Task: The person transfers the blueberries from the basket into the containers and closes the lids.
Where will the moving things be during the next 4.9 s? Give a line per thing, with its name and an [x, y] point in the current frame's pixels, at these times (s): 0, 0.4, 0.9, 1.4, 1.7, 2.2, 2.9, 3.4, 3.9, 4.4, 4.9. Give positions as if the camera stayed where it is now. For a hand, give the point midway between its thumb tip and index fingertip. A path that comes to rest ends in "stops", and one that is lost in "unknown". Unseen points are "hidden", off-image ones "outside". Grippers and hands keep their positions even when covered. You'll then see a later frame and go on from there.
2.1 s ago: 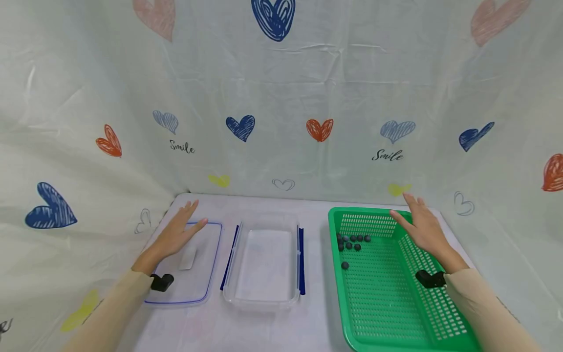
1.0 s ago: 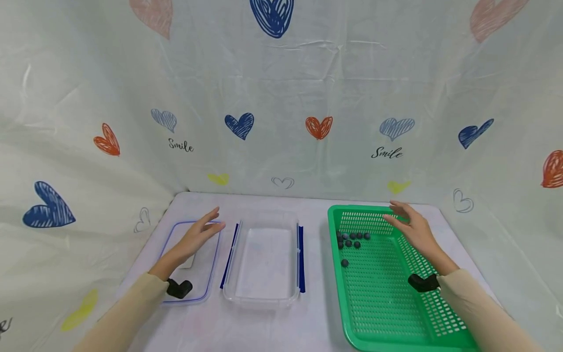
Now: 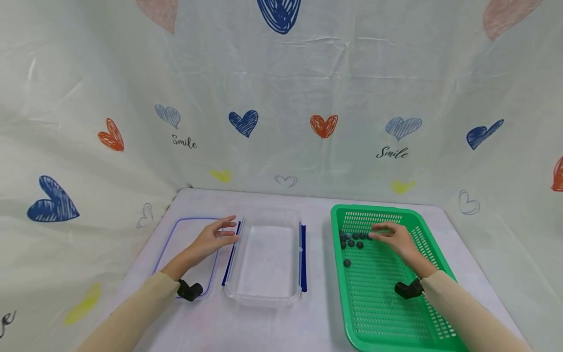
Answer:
dark blueberry: [360, 244] [360, 244] [360, 244] [359, 244] [360, 244] [360, 244] [368, 234] [368, 225] [364, 220] [353, 216] [337, 214]
right hand: [371, 233] [366, 239] [363, 243] [360, 246] [360, 247] [360, 247] [368, 235] [370, 227] [366, 222] [355, 220] [340, 217]

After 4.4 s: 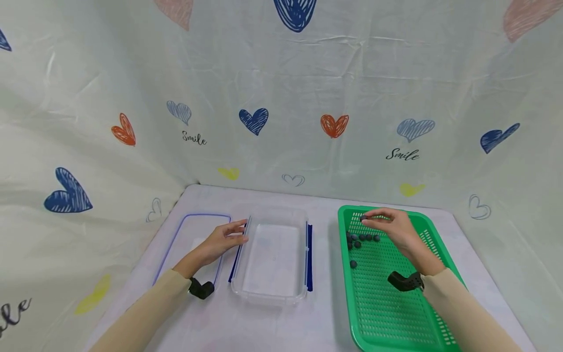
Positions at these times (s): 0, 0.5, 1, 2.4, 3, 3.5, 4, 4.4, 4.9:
dark blueberry: [363, 217] [348, 214] [324, 215] [291, 214] [275, 245] stops
right hand: [364, 221] [349, 217] [326, 217] [295, 216] [294, 216] [302, 212] [319, 209] [335, 208] [352, 214]

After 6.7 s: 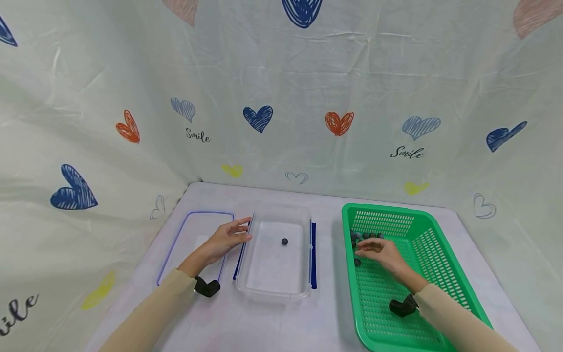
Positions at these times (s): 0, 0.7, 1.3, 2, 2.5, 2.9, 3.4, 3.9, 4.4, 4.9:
dark blueberry: [357, 262] [357, 262] [358, 262] [359, 260] [361, 257] [364, 251] [367, 244] [368, 239] [365, 227] [354, 223]
right hand: [358, 252] [357, 261] [357, 266] [357, 265] [361, 261] [364, 254] [368, 247] [368, 241] [364, 232] [354, 225]

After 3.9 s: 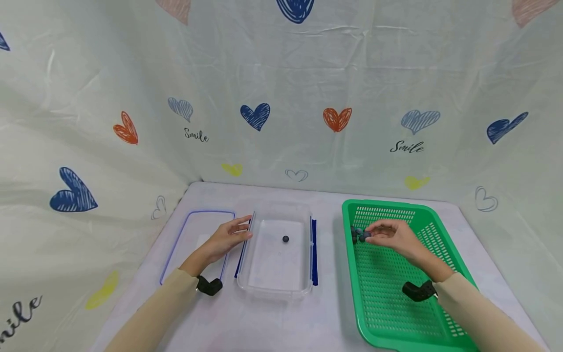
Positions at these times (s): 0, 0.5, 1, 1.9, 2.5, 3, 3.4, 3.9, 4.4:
dark blueberry: [368, 235] [363, 223] [352, 218] [323, 212] [306, 209] [297, 210] [293, 211] [257, 254] [257, 254]
right hand: [368, 237] [364, 228] [354, 222] [330, 214] [315, 212] [306, 215] [303, 216] [304, 215] [311, 211]

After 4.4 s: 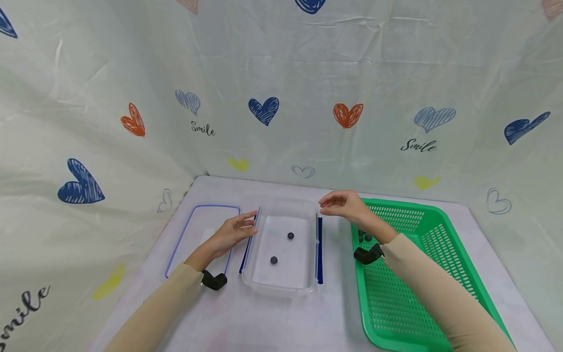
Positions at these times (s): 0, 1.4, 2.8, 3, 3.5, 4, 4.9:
right hand: [319, 209] [371, 216] [373, 238] [372, 239] [370, 240] [369, 240] [373, 237]

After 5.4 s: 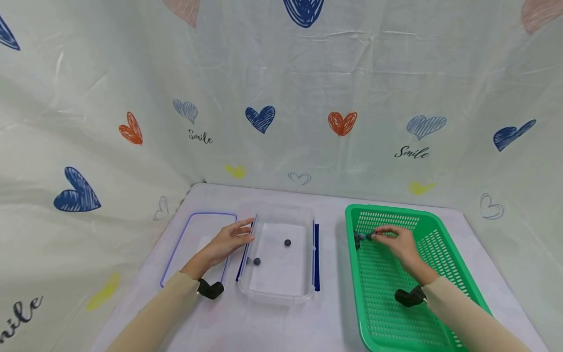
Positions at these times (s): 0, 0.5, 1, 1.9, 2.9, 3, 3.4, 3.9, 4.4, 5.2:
dark blueberry: [374, 234] [380, 225] [385, 218] [365, 214] [329, 215] [326, 215] [316, 216] [303, 219] [296, 227] [290, 245]
right hand: [374, 235] [379, 227] [384, 220] [365, 217] [329, 217] [326, 217] [315, 218] [302, 221] [295, 229] [291, 233]

